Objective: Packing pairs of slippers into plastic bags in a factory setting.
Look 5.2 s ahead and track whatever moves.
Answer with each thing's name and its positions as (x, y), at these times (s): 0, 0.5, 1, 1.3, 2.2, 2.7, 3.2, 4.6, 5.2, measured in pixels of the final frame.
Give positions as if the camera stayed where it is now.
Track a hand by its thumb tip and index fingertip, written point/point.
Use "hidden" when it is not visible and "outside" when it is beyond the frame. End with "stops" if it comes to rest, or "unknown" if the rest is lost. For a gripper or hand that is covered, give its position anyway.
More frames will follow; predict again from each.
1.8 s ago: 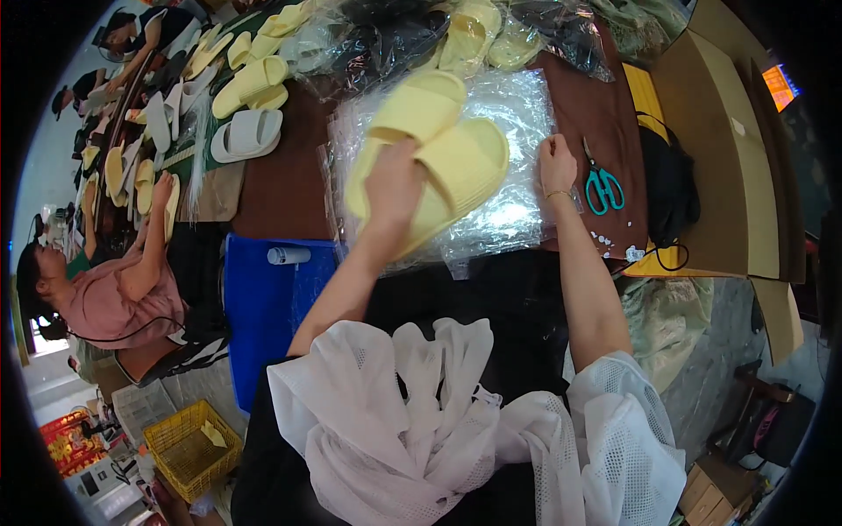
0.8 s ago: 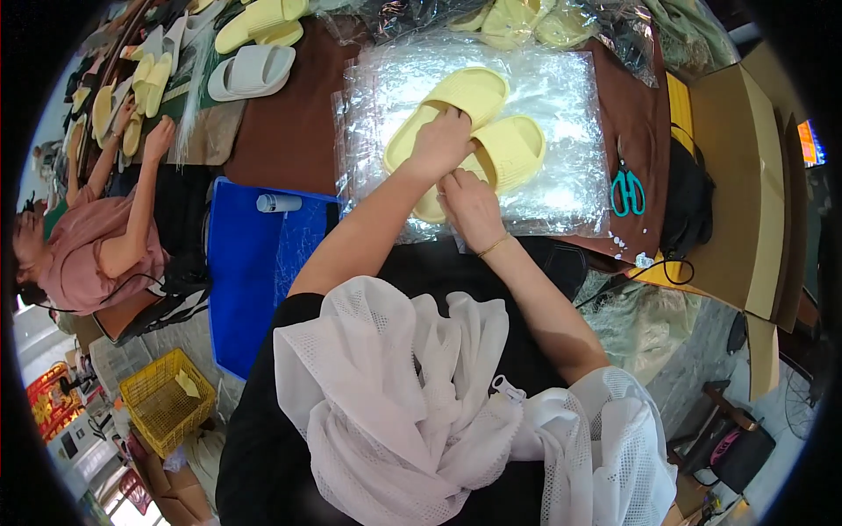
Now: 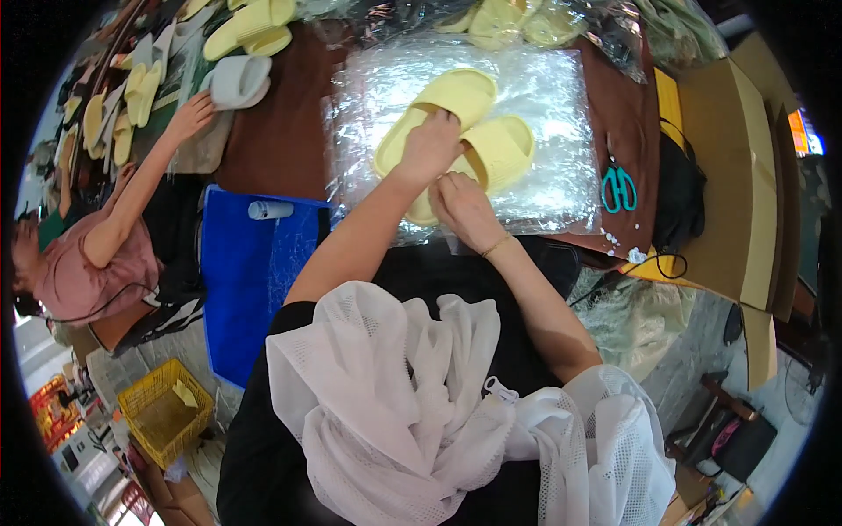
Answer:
pair of yellow slippers: (455, 142) (460, 144) (463, 149) (460, 145) (450, 141) (259, 112) (234, 81) stops
pair of black slippers: (388, 11) (388, 11) (388, 11) (388, 11) (388, 11) (388, 11) (388, 11) (449, 46) (474, 149)
clear plastic bag: outside outside outside outside outside outside outside (450, 41) (461, 146)
small white sticker: hidden (432, 187) (631, 257) (629, 258) hidden hidden hidden hidden hidden
left hand: (461, 147)/(450, 126) (462, 147)/(450, 127) (452, 148)/(442, 124) (453, 146)/(444, 123) (455, 137)/(451, 123) (254, 104)/(258, 111) (244, 73)/(232, 86) (320, 102)/(332, 78) (379, 152)/(374, 149)
right hand: (435, 196)/(440, 192) (435, 198)/(440, 195) (626, 253)/(626, 254) (633, 264)/(632, 265) (552, 217)/(556, 204) (557, 224)/(559, 205) (568, 205)/(569, 195) (588, 31)/(577, 31) (557, 119)/(556, 120)

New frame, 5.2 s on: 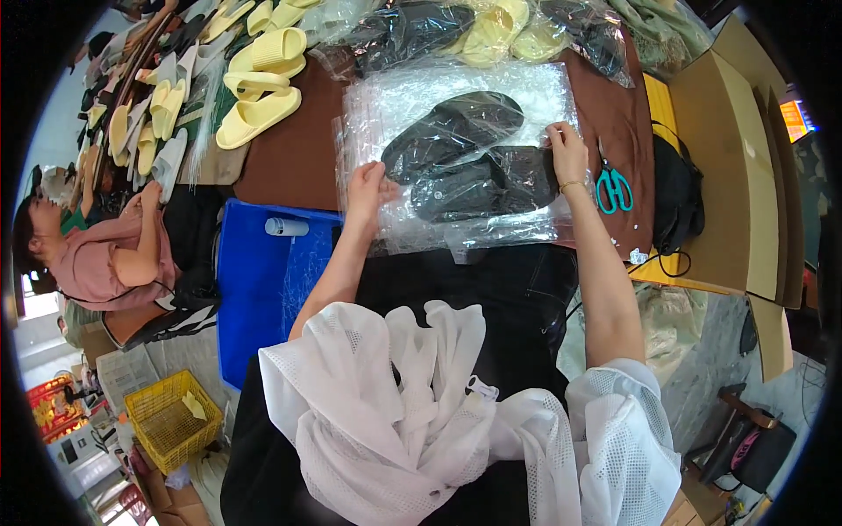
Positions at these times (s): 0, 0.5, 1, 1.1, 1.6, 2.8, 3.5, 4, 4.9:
pair of black slippers: (471, 158) (470, 160) (325, 165) (289, 169) (475, 155) (489, 168) (490, 172) stops
small white sticker: hidden (437, 204) (290, 216) (260, 220) (412, 187) (443, 207) (443, 209) (444, 210) (461, 227)
left hand: (385, 164)/(382, 163) (425, 171)/(398, 152) (269, 190)/(257, 185) (238, 195)/(231, 189) (394, 155)/(383, 146) (450, 186)/(452, 160) (449, 189)/(455, 160) unknown
right hand: (550, 128)/(550, 130) (548, 130)/(548, 132) (555, 131)/(557, 133) (558, 128)/(559, 134) (560, 129)/(563, 134) (453, 207)/(452, 201) (449, 208)/(452, 201) (452, 210)/(452, 202) (474, 225)/(477, 222)

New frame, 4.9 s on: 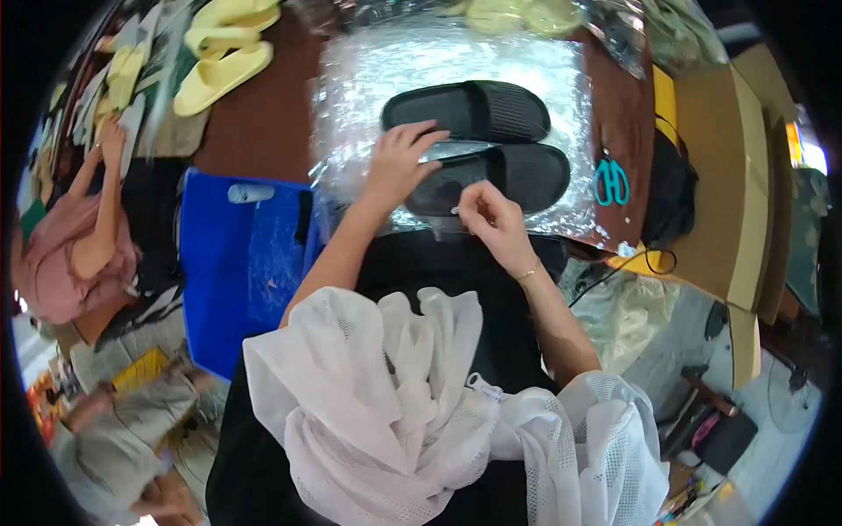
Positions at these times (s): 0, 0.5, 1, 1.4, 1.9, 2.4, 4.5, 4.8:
pair of black slippers: (479, 147) (479, 148) (478, 150) (479, 142) (355, 73) (227, 104) (212, 79) (212, 79)
clear plastic bag: (368, 12) (368, 12) (368, 12) (368, 12) (368, 12) (368, 12) (453, 158) (453, 163)
small white sticker: (455, 210) (620, 264) (630, 256) hidden hidden hidden hidden hidden
left hand: (439, 164)/(449, 132) (431, 161)/(440, 130) (430, 162)/(441, 131) (491, 156)/(486, 121) (307, 87)/(305, 83) (204, 105)/(208, 118) (284, 182)/(294, 183) (398, 223)/(403, 201)
right hand: (469, 209)/(472, 206) (625, 263)/(622, 266) (628, 254)/(634, 258) (565, 193)/(570, 185) (580, 190)/(576, 188) (580, 194)/(572, 197) (550, 114)/(562, 107) (557, 113)/(562, 108)

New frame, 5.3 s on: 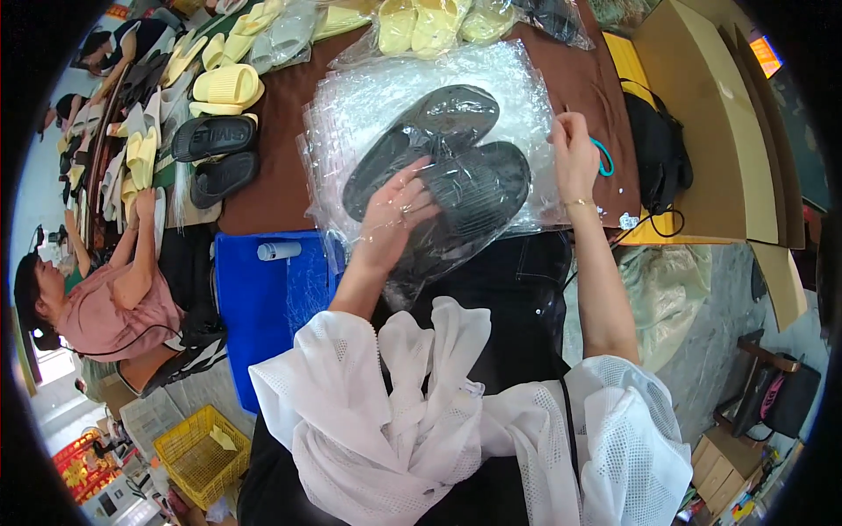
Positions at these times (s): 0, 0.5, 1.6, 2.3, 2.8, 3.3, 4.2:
pair of black slippers: (441, 178) (421, 194) (428, 162) (437, 164) (432, 166) (432, 169) (437, 164)
clear plastic bag: (445, 181) (434, 193) (437, 160) (440, 153) stops
left hand: (420, 183)/(428, 162) (415, 183)/(421, 182) (409, 141)/(417, 146) (427, 171)/(425, 137) stops
right hand: (551, 126)/(555, 129) (538, 146)/(542, 152) (550, 153)/(558, 157) (404, 206)/(397, 199) (400, 207)/(392, 198) (404, 207)/(398, 196) (397, 206)/(401, 200)

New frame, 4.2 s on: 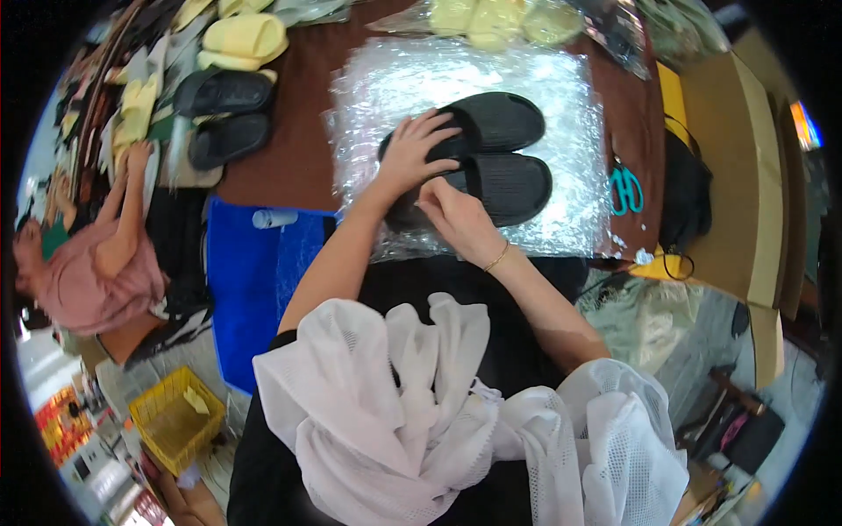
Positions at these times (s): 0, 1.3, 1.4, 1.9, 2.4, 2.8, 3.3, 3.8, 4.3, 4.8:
pair of black slippers: (471, 160) (467, 161) (468, 159) (466, 166) (257, 58) (211, 81) (210, 73) stops
pair of pink slippers: outside outside outside outside outside outside outside outside (469, 123) (493, 154)
clear plastic bag: outside outside outside outside outside outside outside outside (462, 147) (489, 178)
small white sticker: (418, 203) (653, 258) (656, 248) hidden hidden hidden hidden hidden hidden hidden
left hand: (455, 166)/(456, 129) (453, 163)/(453, 128) (452, 162)/(451, 126) (467, 168)/(465, 156) (244, 57)/(237, 73) (213, 48)/(201, 61) (431, 141)/(431, 101) (425, 130)/(424, 89) (366, 115)/(405, 106) (376, 195)/(363, 179)
right hand: (429, 203)/(434, 197) (649, 254)/(658, 254) (648, 242)/(657, 242) (564, 202)/(570, 202) (571, 205)/(575, 204) (575, 215)/(578, 217) outside outside (541, 216)/(521, 205) (581, 158)/(597, 142)

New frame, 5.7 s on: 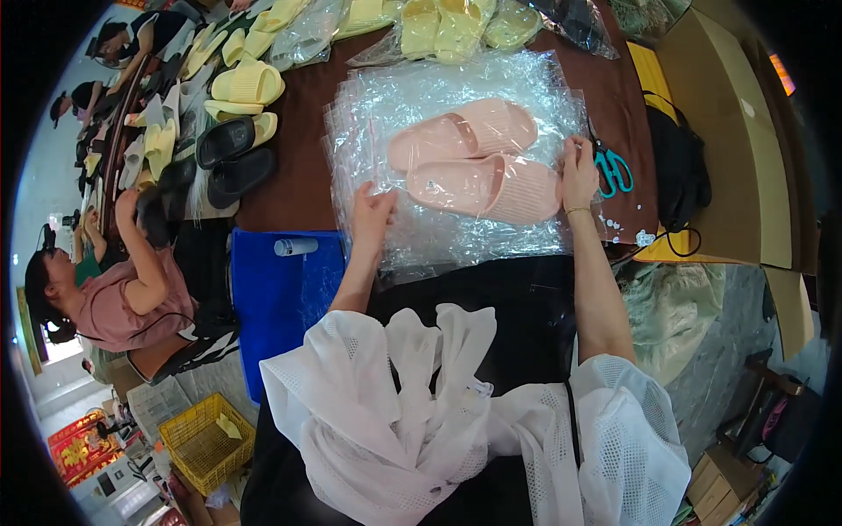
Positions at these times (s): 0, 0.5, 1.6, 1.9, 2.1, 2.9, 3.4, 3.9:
pair of pink slippers: (476, 160) (476, 160) (485, 163) (471, 173) (473, 174) (419, 148) (459, 161) (454, 165)
clear plastic bag: (471, 181) (470, 182) (475, 171) (467, 180) (470, 180) (475, 176) (458, 161) (446, 163)
left hand: (388, 191)/(379, 186) (347, 205)/(355, 196) (479, 170)/(478, 151) (462, 186)/(460, 170) (460, 192)/(467, 173) (414, 159)/(409, 153) (467, 154)/(451, 153) (469, 154)/(452, 155)
right hand: (567, 143)/(571, 142) (570, 143)/(572, 144) (571, 146)/(570, 146) (578, 143)/(579, 139) (572, 141)/(573, 136) (566, 142)/(573, 145) (573, 144)/(581, 146) (586, 145)/(591, 137)

